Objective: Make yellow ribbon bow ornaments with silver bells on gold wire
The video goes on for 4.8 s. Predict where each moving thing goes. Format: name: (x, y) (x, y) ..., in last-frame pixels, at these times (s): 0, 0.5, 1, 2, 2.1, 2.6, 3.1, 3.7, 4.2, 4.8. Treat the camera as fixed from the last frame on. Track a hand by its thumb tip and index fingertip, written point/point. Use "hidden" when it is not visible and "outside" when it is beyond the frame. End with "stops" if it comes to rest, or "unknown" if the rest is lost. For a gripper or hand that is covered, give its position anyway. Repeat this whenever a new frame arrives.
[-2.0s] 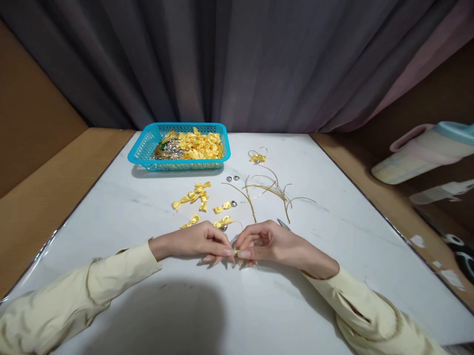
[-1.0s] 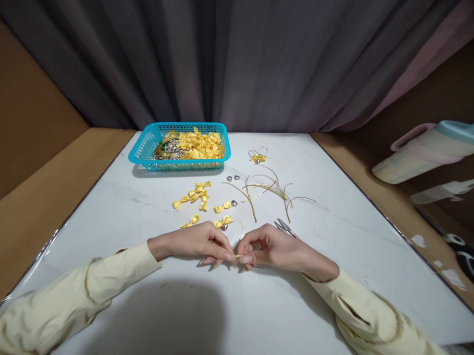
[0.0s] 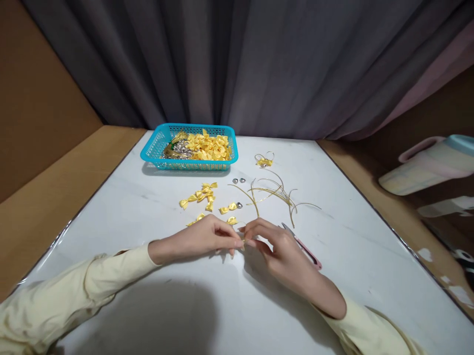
yellow ribbon bow with silver bell: (231, 221) (231, 221) (240, 217) (251, 212) (252, 212) (258, 209) (260, 208) (266, 209) (272, 216) (269, 224)
thin gold wire: (244, 242) (242, 228) (248, 220) (257, 224) (256, 226) (265, 217) (266, 217) (270, 216) (270, 227) (264, 234)
left hand: (246, 245)/(237, 258) (228, 227)/(222, 224) (239, 216)/(238, 225) (255, 215)/(248, 216) (259, 223)/(250, 215) (257, 213)/(256, 218) (260, 212)/(257, 216) (262, 211)/(262, 218) (265, 212)/(262, 222) (267, 219)/(261, 231)
right hand: (254, 239)/(248, 249) (263, 226)/(252, 235) (259, 221)/(251, 231) (279, 218)/(261, 222) (280, 221)/(262, 224) (283, 222)/(264, 224) (287, 223)/(267, 221) (288, 223)/(267, 221) (273, 220)/(274, 198) (272, 220)/(275, 223)

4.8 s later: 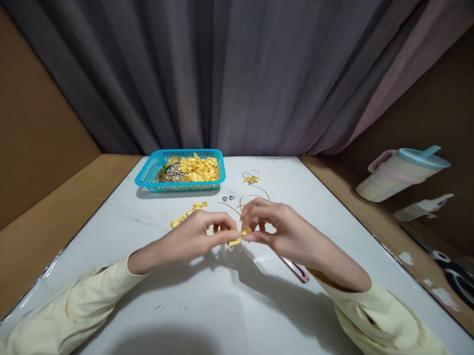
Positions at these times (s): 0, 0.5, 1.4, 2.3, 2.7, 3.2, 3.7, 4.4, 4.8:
yellow ribbon bow with silver bell: (240, 237) (222, 234) (204, 250) stops
thin gold wire: (238, 247) (224, 245) (231, 210) (230, 242) (232, 252) (233, 260) (229, 262) (234, 261) (229, 257)
left hand: (240, 232)/(238, 244) (220, 228)/(215, 226) (213, 194)/(220, 198) (224, 223)/(219, 231) (229, 249)/(225, 256) (232, 264)/(230, 270) (231, 271)/(230, 276) (229, 267)/(229, 278) (227, 260)/(228, 270)
right hand: (247, 233)/(247, 235) (228, 241)/(229, 238) (235, 222)/(230, 216) (242, 220)/(236, 224) (234, 249)/(244, 256) (230, 260)/(242, 264) (228, 264)/(232, 275) (232, 275)/(231, 273) (225, 264)/(230, 267)

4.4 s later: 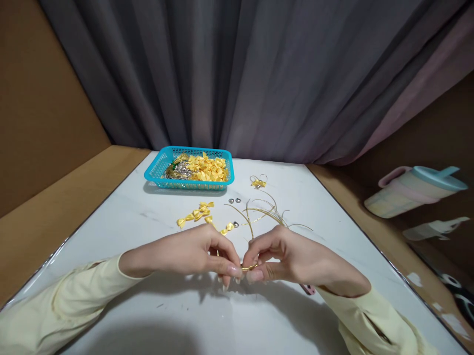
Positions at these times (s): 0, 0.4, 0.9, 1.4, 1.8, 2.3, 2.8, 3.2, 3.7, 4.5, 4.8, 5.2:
yellow ribbon bow with silver bell: (219, 255) (219, 255) (219, 255) (219, 255) (219, 255) (219, 255) (219, 255) (219, 255) (235, 243) (243, 243) (249, 244) (252, 239)
thin gold wire: (247, 268) (241, 263) (239, 264) (241, 264) (238, 271) (238, 262) (238, 258) (245, 243) (237, 250) (243, 252) (247, 253) (248, 246)
left hand: (242, 274)/(240, 286) (239, 267)/(238, 276) (237, 270)/(237, 278) (234, 264)/(236, 278) (234, 268)/(234, 282) (233, 261)/(233, 277) (235, 257)/(233, 270) (229, 255)/(227, 241) (230, 237)/(227, 251) (226, 246)/(233, 259) (232, 246)/(234, 259) (246, 247)/(239, 254)
right hand: (246, 283)/(242, 280) (239, 272)/(241, 274) (240, 270)/(238, 278) (247, 265)/(239, 265) (241, 272)/(238, 277) (246, 263)/(236, 272) (248, 259)/(234, 269) (261, 243)/(251, 253) (246, 251)/(238, 260) (250, 243)/(241, 250) (253, 241)/(244, 250) (257, 241)/(247, 250)

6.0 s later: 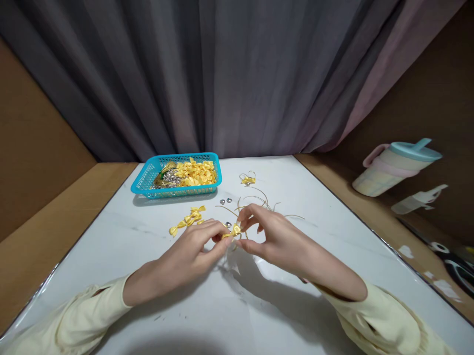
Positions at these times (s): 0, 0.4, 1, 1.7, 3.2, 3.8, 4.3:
yellow ribbon bow with silver bell: (233, 233) (236, 240) (233, 245) (233, 243) (226, 241) (222, 227) (222, 228)
thin gold wire: (236, 246) (242, 260) (237, 267) (235, 262) (240, 260) (234, 244) (231, 242)
left hand: (229, 236)/(228, 249) (235, 242)/(232, 256) (235, 248)/(230, 262) (236, 246)/(234, 263) (229, 241)/(228, 260) (224, 229)/(224, 247) (222, 233)/(221, 247)
right hand: (239, 240)/(237, 228) (238, 247)/(242, 238) (239, 248)/(237, 251) (239, 247)/(240, 249) (243, 243)/(228, 247) (249, 229)/(241, 237) (232, 248)/(235, 255)

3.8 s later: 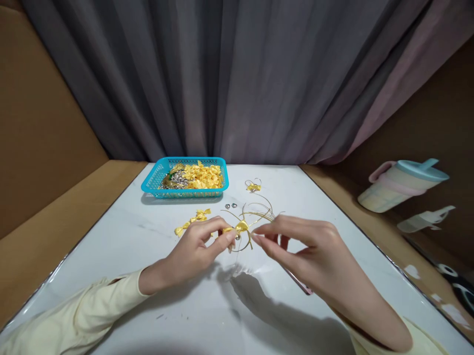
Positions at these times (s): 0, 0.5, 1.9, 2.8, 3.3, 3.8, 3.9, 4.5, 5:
yellow ribbon bow with silver bell: (236, 229) (237, 230) (242, 255) (244, 258) (245, 262) (246, 266) (246, 264) (239, 240) (237, 238)
thin gold wire: (244, 247) (240, 244) (251, 268) (254, 273) (253, 275) (257, 279) (255, 279) (245, 253) (238, 257)
left hand: (234, 232)/(233, 248) (232, 235)/(230, 249) (239, 257)/(230, 276) (240, 263)/(231, 281) (240, 268)/(231, 283) (240, 274)/(234, 291) (240, 272)/(237, 287) (233, 248)/(238, 259) (231, 247)/(240, 254)
right hand: (260, 233)/(251, 240) (242, 250)/(244, 257) (302, 237)/(283, 242) (276, 240)/(267, 260) (269, 240)/(262, 257) (262, 248)/(260, 266) (258, 246)/(254, 265) (270, 240)/(257, 240) (247, 244)/(241, 263)

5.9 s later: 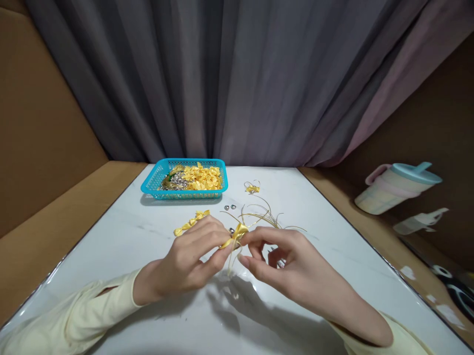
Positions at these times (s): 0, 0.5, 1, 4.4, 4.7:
yellow ribbon bow with silver bell: (235, 236) (232, 233) (232, 232) (213, 203) (216, 203)
thin gold wire: (233, 260) (235, 265) (232, 251) (232, 239) (246, 253)
left hand: (230, 244)/(239, 253) (228, 240)/(235, 250) (228, 241)/(235, 252) (211, 203)/(213, 218) (215, 205)/(215, 220)
right hand: (243, 256)/(236, 254) (240, 256)/(243, 263) (242, 246)/(246, 236) (273, 345)/outside (261, 252)/(265, 244)

